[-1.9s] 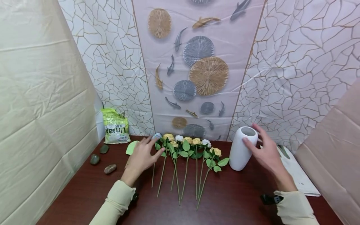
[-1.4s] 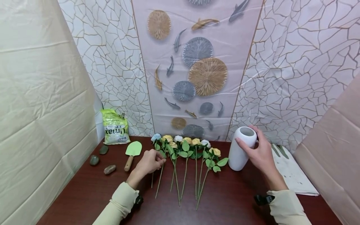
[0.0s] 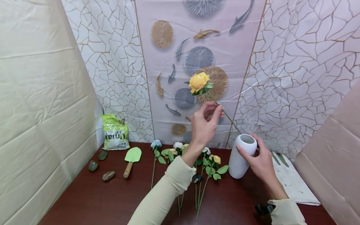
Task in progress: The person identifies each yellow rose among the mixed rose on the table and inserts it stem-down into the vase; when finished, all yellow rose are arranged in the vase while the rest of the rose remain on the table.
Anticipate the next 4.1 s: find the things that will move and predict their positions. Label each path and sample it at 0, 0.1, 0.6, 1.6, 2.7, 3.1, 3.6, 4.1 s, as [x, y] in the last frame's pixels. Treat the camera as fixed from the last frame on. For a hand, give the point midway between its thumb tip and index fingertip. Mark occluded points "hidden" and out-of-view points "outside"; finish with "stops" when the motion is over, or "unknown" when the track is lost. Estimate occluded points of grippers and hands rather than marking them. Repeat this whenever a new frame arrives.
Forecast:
yellow rose: [199, 83] [213, 84] [245, 106] [260, 127] stops
yellow rose: [173, 151] [173, 151] [173, 151] [173, 151] [173, 151] [173, 151] [173, 151] [174, 136]
left hand: [224, 108] [233, 110] [247, 131] [234, 138] [175, 167] [178, 168] [180, 172] [181, 159]

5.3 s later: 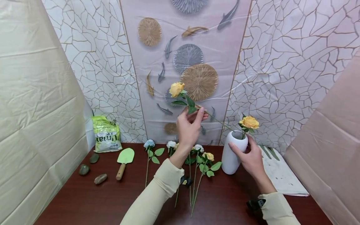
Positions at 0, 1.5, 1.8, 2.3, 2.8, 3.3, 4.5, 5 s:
yellow rose: [177, 89] [236, 108] [239, 115] stops
yellow rose: [180, 146] [180, 146] [180, 146] [180, 146] [180, 146] [180, 146] [180, 139] [182, 128]
left hand: [206, 109] [235, 129] [236, 125] [214, 132] [185, 153] [183, 165] [185, 165] [190, 156]

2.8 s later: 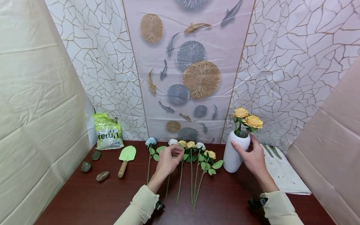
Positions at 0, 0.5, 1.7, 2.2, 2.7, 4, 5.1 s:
yellow rose: [182, 144] [182, 144] [182, 137] [184, 126] [199, 104] [209, 76] [230, 99]
left hand: [187, 151] [184, 163] [187, 163] [192, 155] [207, 136] [225, 107] [234, 119]

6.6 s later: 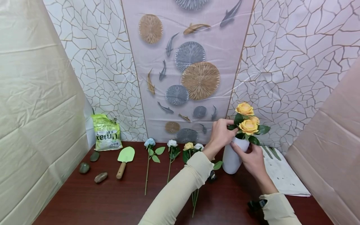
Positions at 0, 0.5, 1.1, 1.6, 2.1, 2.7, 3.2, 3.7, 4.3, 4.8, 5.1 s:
yellow rose: [188, 146] [188, 146] [188, 146] [188, 146] [188, 147] [190, 137] [192, 112] [191, 82] [206, 79] [220, 91] [223, 99]
left hand: [241, 124] [228, 126] [195, 154] [194, 165] [195, 172] [196, 166] [203, 144] [215, 116] [229, 112] [234, 121] [235, 124]

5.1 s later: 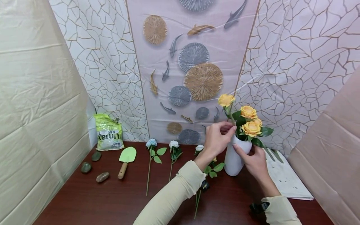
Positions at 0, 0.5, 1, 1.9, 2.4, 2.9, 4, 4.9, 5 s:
yellow rose: [226, 101] [233, 111] stops
yellow rose: [214, 159] [214, 159] [214, 159] [214, 159] [214, 159] [212, 157] [209, 138] [180, 98] [182, 95]
left hand: [238, 126] [237, 125] [237, 125] [210, 163] [207, 172] [207, 176] [210, 164] [207, 122] [210, 119]

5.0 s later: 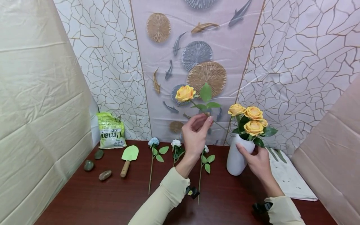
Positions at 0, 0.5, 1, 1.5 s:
yellow rose: [186, 94] [217, 97] [228, 108] [237, 116]
left hand: [213, 118] [233, 120] [241, 127] [236, 134]

